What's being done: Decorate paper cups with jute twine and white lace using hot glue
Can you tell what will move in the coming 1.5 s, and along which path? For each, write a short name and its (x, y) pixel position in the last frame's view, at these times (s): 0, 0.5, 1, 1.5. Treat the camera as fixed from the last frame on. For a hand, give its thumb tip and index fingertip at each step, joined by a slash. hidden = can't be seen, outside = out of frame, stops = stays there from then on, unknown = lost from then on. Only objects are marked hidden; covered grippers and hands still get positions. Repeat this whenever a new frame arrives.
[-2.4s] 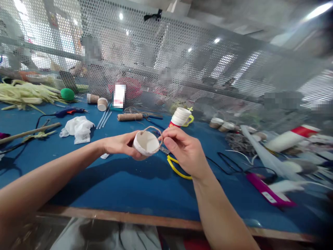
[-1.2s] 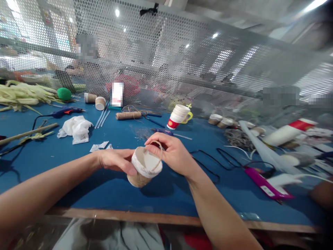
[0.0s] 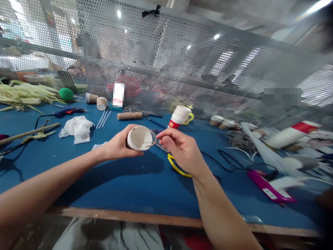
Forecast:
left hand: (143, 154)/(143, 129) (143, 150)/(142, 129) (143, 151)/(141, 129) (143, 149)/(136, 129)
right hand: (159, 136)/(157, 139) (151, 141)/(156, 148) (150, 141)/(154, 148) (146, 140)/(149, 135)

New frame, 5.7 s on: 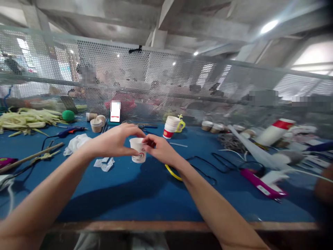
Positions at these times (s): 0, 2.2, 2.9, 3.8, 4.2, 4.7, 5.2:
white paper cup with red print: (138, 150) hidden (126, 158) (125, 155) (125, 153) stops
blue hot glue gun: hidden (159, 139) (157, 152) stops
right hand: (144, 146)/(142, 145) (153, 144)/(154, 149) (150, 160)/(159, 166) (149, 161)/(160, 167) (149, 161)/(157, 165) stops

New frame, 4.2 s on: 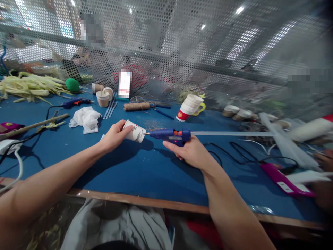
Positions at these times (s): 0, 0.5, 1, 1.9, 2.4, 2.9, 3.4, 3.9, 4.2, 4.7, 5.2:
blue hot glue gun: (174, 136) (176, 135) (176, 137) (179, 136) (181, 135) (182, 133) (180, 134) (179, 135) (184, 131) (186, 131) (187, 132)
right hand: (163, 143)/(172, 148) (165, 142)/(171, 148) (165, 143)/(172, 149) (166, 142)/(178, 152) (167, 142)/(179, 152) (168, 140)/(177, 151) (166, 140)/(174, 150) (166, 142)/(173, 151) (169, 136)/(173, 146) (172, 137)/(177, 147) (172, 138)/(181, 150)

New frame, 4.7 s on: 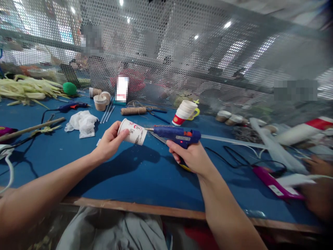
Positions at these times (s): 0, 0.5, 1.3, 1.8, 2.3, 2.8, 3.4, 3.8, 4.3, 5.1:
white paper cup with red print: (133, 132) (132, 131) (132, 131) (133, 131) (133, 130) (133, 130) (131, 132) (131, 132) (130, 132) (140, 146)
blue hot glue gun: (181, 136) (182, 137) (182, 138) (182, 136) (182, 134) (182, 134) (178, 138) (179, 136) (176, 140) (183, 122)
left hand: (129, 130)/(127, 131) (129, 131)/(128, 131) (129, 131)/(127, 131) (129, 131)/(127, 132) (127, 130)/(127, 132) (128, 130)/(126, 131) (128, 128)/(126, 131) (128, 128)/(126, 131) (126, 127)/(125, 129) (139, 145)/(137, 143)
right hand: (167, 142)/(172, 152) (168, 143)/(176, 155) (167, 143)/(179, 158) (166, 143)/(172, 153) (167, 141)/(169, 152) (167, 141)/(169, 152) (163, 146)/(171, 156) (164, 144)/(169, 153) (161, 147)/(168, 158) (173, 125)/(179, 130)

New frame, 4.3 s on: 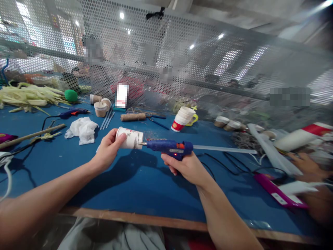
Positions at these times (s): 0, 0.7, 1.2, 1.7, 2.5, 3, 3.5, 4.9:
white paper cup with red print: (130, 139) (140, 152) (135, 148) (132, 144) (131, 158) stops
blue hot glue gun: (174, 149) (181, 130) (170, 136) (174, 138) stops
jute twine spool: (133, 117) (133, 117) (133, 117) (131, 115) (140, 127) (140, 127) hidden (130, 112)
loose length of jute twine: hidden (135, 109) (135, 109) (135, 109) (135, 112) (137, 101) (132, 127) (115, 124)
left hand: (126, 134)/(125, 136) (138, 152)/(136, 150) (135, 146)/(132, 147) (132, 141)/(129, 145) (129, 133)/(127, 133) (124, 130)/(123, 131) (134, 128)/(135, 118) (105, 110)/(109, 117)
right hand: (160, 155)/(168, 165) (172, 131)/(177, 137) (170, 130)/(173, 132) (132, 120)/(133, 118) (140, 118)/(140, 116) (140, 83)/(139, 83) (129, 101)/(121, 114) (128, 125)/(124, 114)

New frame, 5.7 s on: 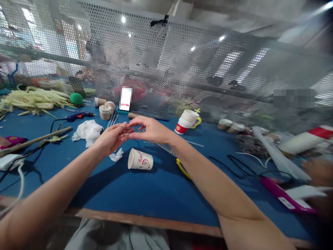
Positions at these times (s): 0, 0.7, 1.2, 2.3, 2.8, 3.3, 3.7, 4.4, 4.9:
loose length of jute twine: (134, 134) (141, 120) (132, 142) (137, 125) (136, 115) (141, 134) (147, 136) (149, 135) (148, 139)
left hand: (128, 124)/(130, 127) (124, 128)/(123, 132) (120, 121)/(119, 125) (129, 127)/(127, 117) (101, 117)/(101, 123) (108, 120)/(107, 115) (145, 127)/(144, 136) (143, 127)/(141, 133) (149, 149)/(137, 150)
right hand: (132, 132)/(129, 128) (177, 79)/(175, 90) (126, 135)/(131, 136) (142, 125)/(141, 127) (182, 95)/(179, 99) (196, 100)/(191, 100) (149, 129)/(142, 127) (155, 130)/(152, 130) (158, 137)/(160, 141)

